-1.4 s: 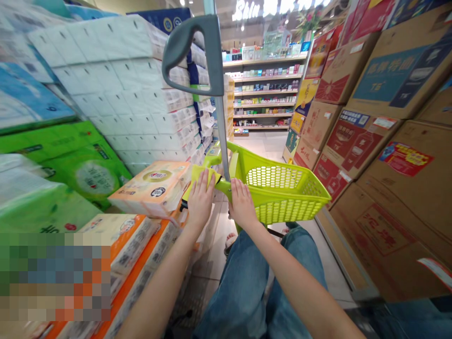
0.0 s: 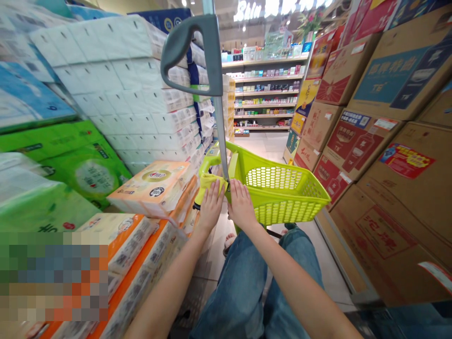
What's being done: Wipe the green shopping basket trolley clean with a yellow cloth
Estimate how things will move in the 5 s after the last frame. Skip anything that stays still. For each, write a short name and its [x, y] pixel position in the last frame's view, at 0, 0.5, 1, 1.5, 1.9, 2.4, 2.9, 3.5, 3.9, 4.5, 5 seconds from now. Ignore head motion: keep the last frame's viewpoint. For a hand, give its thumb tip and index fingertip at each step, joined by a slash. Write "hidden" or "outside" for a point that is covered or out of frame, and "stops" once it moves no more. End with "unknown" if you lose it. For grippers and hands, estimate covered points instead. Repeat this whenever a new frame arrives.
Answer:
yellow cloth: [210, 187] [213, 190] [204, 185] [200, 182] [202, 186] [200, 183] [209, 187] [206, 185] [212, 191] [202, 185] [211, 194]
left hand: [219, 200]/[224, 186] [222, 199]/[224, 184] [213, 197]/[214, 180] [207, 192]/[209, 174] [208, 195]/[216, 180] [207, 194]/[209, 176] [216, 199]/[221, 185] [214, 196]/[216, 178] [220, 204]/[226, 191] [210, 195]/[211, 178] [215, 206]/[222, 192]

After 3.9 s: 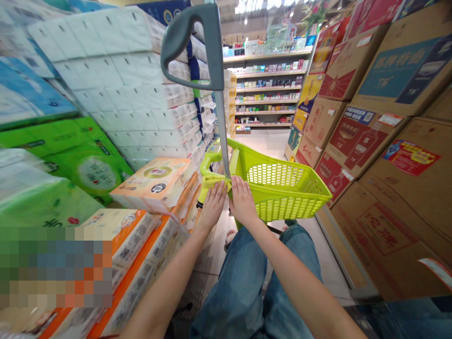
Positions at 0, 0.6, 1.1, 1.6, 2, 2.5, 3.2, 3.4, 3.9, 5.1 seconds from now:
yellow cloth: [213, 187] [203, 181] [211, 190] [197, 175] [208, 183] [191, 178] [231, 204] [238, 207] [239, 221] [228, 189]
left hand: [221, 200]/[227, 187] [211, 191]/[212, 174] [216, 203]/[223, 188] [206, 182]/[209, 166] [222, 193]/[225, 175] [198, 190]/[200, 168] [242, 225]/[234, 194] [233, 208]/[214, 189] [236, 211]/[241, 203] [230, 190]/[222, 178]
right hand: [232, 198]/[232, 177] [232, 198]/[232, 177] [233, 199]/[232, 178] [233, 198]/[232, 178] [233, 198]/[232, 178] [232, 199]/[232, 177] [235, 198]/[231, 193] [242, 198]/[237, 194] [245, 196]/[240, 206] [243, 195]/[224, 183]

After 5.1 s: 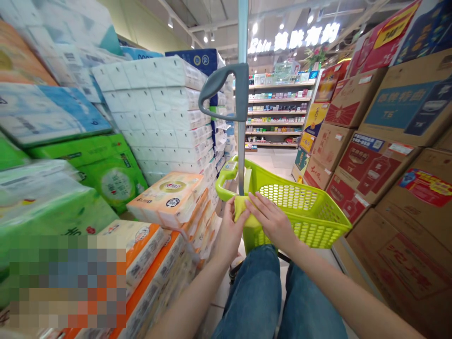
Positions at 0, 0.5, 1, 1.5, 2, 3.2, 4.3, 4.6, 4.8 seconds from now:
yellow cloth: [245, 209] [247, 143] [244, 141] [246, 153] [245, 177] [245, 168] [247, 178] [249, 134] [247, 171]
left hand: [249, 210]/[239, 197] [231, 197]/[251, 201] stops
right hand: [259, 216]/[242, 203] [250, 146]/[230, 140] [246, 152]/[226, 152] [246, 165]/[229, 162] [245, 186]/[229, 182] [248, 178]/[230, 178] [249, 186]/[232, 186] [251, 144]/[233, 133] [248, 180]/[234, 174]

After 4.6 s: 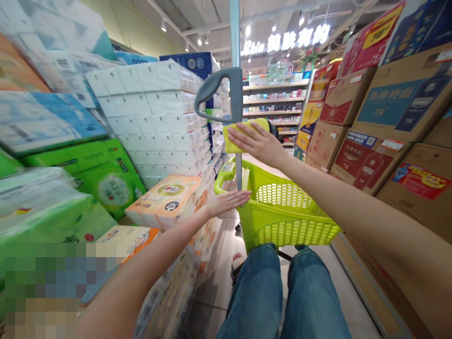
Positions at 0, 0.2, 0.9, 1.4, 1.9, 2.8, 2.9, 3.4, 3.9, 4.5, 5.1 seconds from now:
yellow cloth: [246, 136] [245, 172] [244, 179] [245, 166] [246, 151] [245, 183] [245, 180] [245, 145] [246, 157] [245, 181] [244, 143]
right hand: [247, 145]/[230, 135] [246, 180]/[232, 176] [246, 187]/[231, 186] [246, 174]/[230, 169] [247, 159]/[230, 150] [245, 189]/[232, 186] [245, 188]/[231, 186] [246, 152]/[231, 143] [248, 165]/[232, 159] [245, 187]/[232, 183] [246, 150]/[231, 140]

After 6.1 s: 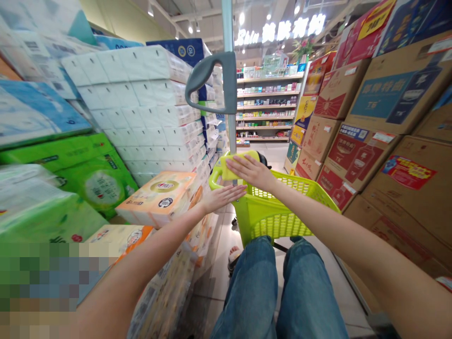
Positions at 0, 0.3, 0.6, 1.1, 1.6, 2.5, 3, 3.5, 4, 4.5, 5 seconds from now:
yellow cloth: [241, 165] [239, 169] [239, 126] [239, 154] [239, 166] [240, 171] [240, 166] [238, 124] [240, 157] [240, 177] [238, 128]
right hand: [241, 173]/[227, 167] [241, 177]/[226, 173] [241, 134]/[223, 121] [241, 162]/[224, 156] [240, 174]/[225, 169] [242, 177]/[226, 175] [240, 173]/[226, 167] [240, 132]/[222, 118] [241, 165]/[224, 161] [240, 183]/[227, 178] [241, 133]/[222, 121]

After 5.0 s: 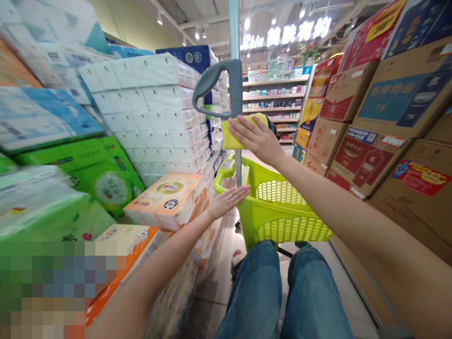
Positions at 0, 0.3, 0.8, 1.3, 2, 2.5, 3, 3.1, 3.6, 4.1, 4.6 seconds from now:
yellow cloth: [244, 132] [244, 178] [244, 153] [245, 131] [245, 129] [243, 159] [244, 177] [245, 179] [243, 161] [243, 136] [243, 139]
right hand: [247, 137]/[229, 125] [247, 184]/[231, 184] [247, 161]/[232, 153] [245, 138]/[229, 126] [245, 137]/[228, 123] [245, 168]/[227, 164] [245, 184]/[229, 180] [246, 187]/[230, 185] [245, 170]/[229, 162] [245, 142]/[230, 129] [245, 146]/[228, 136]

